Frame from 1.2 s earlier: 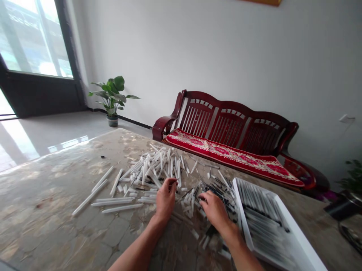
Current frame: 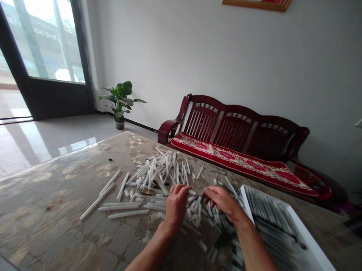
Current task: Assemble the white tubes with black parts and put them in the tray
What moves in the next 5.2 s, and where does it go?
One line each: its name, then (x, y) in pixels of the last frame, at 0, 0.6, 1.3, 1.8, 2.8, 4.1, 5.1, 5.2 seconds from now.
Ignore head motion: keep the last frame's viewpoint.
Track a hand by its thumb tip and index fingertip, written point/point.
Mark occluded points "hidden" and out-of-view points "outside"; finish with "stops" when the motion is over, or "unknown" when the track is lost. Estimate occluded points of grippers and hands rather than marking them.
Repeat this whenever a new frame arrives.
white pen tube: hidden (186, 190) (185, 192) (185, 193) (189, 193) (192, 196) (195, 198) (196, 198)
black pen tip: hidden hidden hidden hidden (219, 187) (209, 201) hidden hidden
left hand: (187, 193)/(192, 189) (190, 187)/(188, 190) (188, 186)/(186, 191) (191, 188)/(188, 192) (195, 193)/(193, 195) (199, 194)/(195, 196) (201, 198)/(197, 198) (202, 198)/(197, 198)
right hand: (203, 190)/(201, 199) (208, 210)/(208, 210) (208, 204)/(206, 205) (209, 203)/(206, 207) (220, 189)/(216, 186) (210, 204)/(207, 203) (212, 202)/(206, 208) (210, 202)/(206, 209)

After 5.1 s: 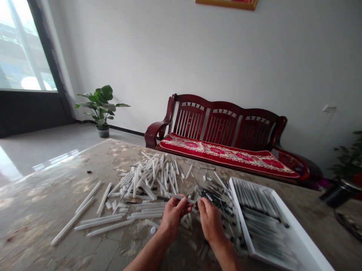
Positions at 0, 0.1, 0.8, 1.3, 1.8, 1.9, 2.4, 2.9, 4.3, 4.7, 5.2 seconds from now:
white pen tube: (183, 199) (183, 199) (185, 199) (186, 201) (187, 202) (187, 202) (187, 207) (190, 210) (188, 199) (188, 201) (189, 204)
left hand: (188, 197)/(184, 198) (188, 198)/(185, 198) (190, 200)/(186, 200) (191, 200)/(187, 201) (192, 203)/(189, 202) (193, 203)/(190, 203) (196, 203)/(198, 208) (190, 197)/(188, 201) (182, 193)/(179, 197) (185, 195)/(181, 198) (187, 199)/(184, 200)
right hand: (199, 199)/(195, 207) (197, 200)/(195, 208) (198, 202)/(196, 210) (201, 201)/(197, 213) (200, 199)/(199, 219) (200, 199)/(199, 220) (204, 200)/(207, 218) (200, 201)/(200, 206) (202, 206)/(198, 204) (202, 206)/(198, 205) (198, 214)/(198, 214)

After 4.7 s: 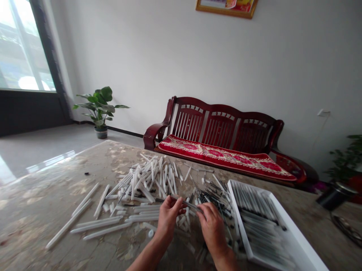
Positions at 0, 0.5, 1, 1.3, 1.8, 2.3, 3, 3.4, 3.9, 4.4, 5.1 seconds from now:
white pen tube: (186, 203) (187, 206) (202, 207) (260, 224) (261, 233) hidden hidden hidden hidden hidden hidden
white pen tube: hidden hidden hidden hidden hidden hidden hidden (157, 191) (158, 191) (161, 191) (168, 194)
thin pen refill: hidden hidden hidden hidden hidden hidden hidden hidden hidden (201, 199) (192, 204)
left hand: (183, 198)/(180, 201) (186, 202)/(182, 203) (190, 204)/(186, 199) (181, 197)/(181, 196) (167, 191)/(169, 191) (151, 189)/(151, 186) (173, 193)/(175, 196) (161, 186)/(164, 191) (162, 188)/(160, 187) (169, 187)/(168, 191) (172, 192)/(172, 194)
right hand: (200, 208)/(196, 207) (196, 217)/(196, 217) (217, 214)/(212, 213) (271, 230)/(266, 229) (277, 241)/(268, 235) (196, 221)/(188, 223) (187, 196)/(185, 198) (180, 203)/(176, 208) (169, 212)/(166, 212) (199, 199)/(198, 200) (202, 209)/(201, 208)

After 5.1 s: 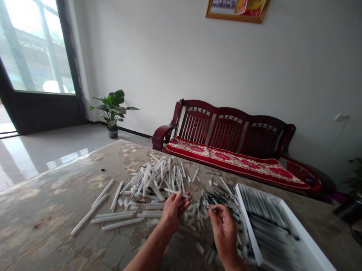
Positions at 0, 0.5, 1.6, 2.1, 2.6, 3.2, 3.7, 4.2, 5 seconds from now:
white pen tube: (177, 193) (182, 194) (187, 198) (189, 199) (191, 202) (190, 200) (191, 201) (193, 204) (187, 200)
left hand: (181, 191)/(181, 193) (186, 193)/(186, 195) (195, 199)/(191, 198) (197, 201)/(193, 201) (200, 205)/(195, 204) (199, 202)/(193, 201) (201, 204)/(195, 203) (201, 206)/(195, 205) (193, 196)/(191, 200)
right hand: (211, 210)/(210, 209) (211, 208)/(209, 206) (205, 205)/(204, 202) (203, 204)/(204, 204) (206, 205)/(201, 201) (204, 203)/(200, 202) (205, 205)/(202, 211) (208, 205)/(204, 216) (204, 214)/(202, 211)

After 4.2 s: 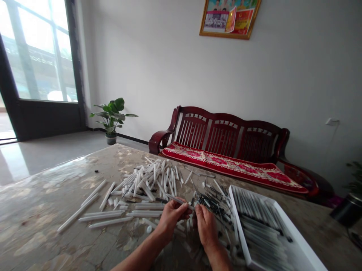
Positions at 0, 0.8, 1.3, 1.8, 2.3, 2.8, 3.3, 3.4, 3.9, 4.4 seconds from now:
white pen tube: (182, 203) (177, 199) (182, 193) (192, 203) (192, 205) (194, 200) (198, 208) (213, 205) (268, 252) hidden
left hand: (189, 204)/(184, 204) (181, 195)/(181, 200) (181, 201)/(183, 203) (184, 207)/(187, 210) (185, 208)/(186, 212) (184, 205)/(187, 204) (186, 207)/(189, 201) (180, 202)/(184, 195) (175, 197)/(177, 192) (163, 189)/(166, 185)
right hand: (197, 204)/(194, 216) (194, 214)/(193, 212) (200, 221)/(190, 214) (207, 199)/(205, 198) (200, 201)/(201, 202) (201, 201)/(204, 190) (211, 209)/(206, 207) (229, 210)/(222, 206) (288, 264)/(277, 254) (208, 226)/(202, 223)

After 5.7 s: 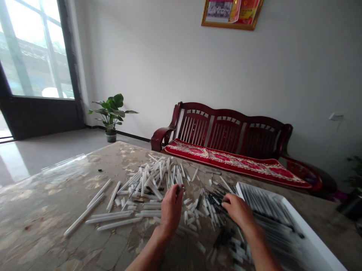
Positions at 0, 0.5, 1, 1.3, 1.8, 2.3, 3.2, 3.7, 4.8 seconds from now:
white pen tube: (175, 185) (178, 189) (177, 190) (178, 191) (176, 191) (180, 192) (183, 195) (185, 196) (189, 198)
left hand: (183, 189)/(184, 190) (187, 188)/(185, 192) (182, 190)/(182, 190) (184, 191)/(184, 192) (179, 191)/(180, 190) (184, 193)/(184, 193) (190, 194)/(187, 195) (192, 196)/(187, 196) (196, 198)/(191, 199)
right hand: (223, 202)/(223, 204) (229, 208)/(225, 208) (215, 187)/(215, 188) (208, 190)/(209, 191) (220, 202)/(216, 200) (222, 209)/(219, 208) (201, 198)/(201, 197) (203, 203)/(199, 196) (205, 196)/(200, 194)

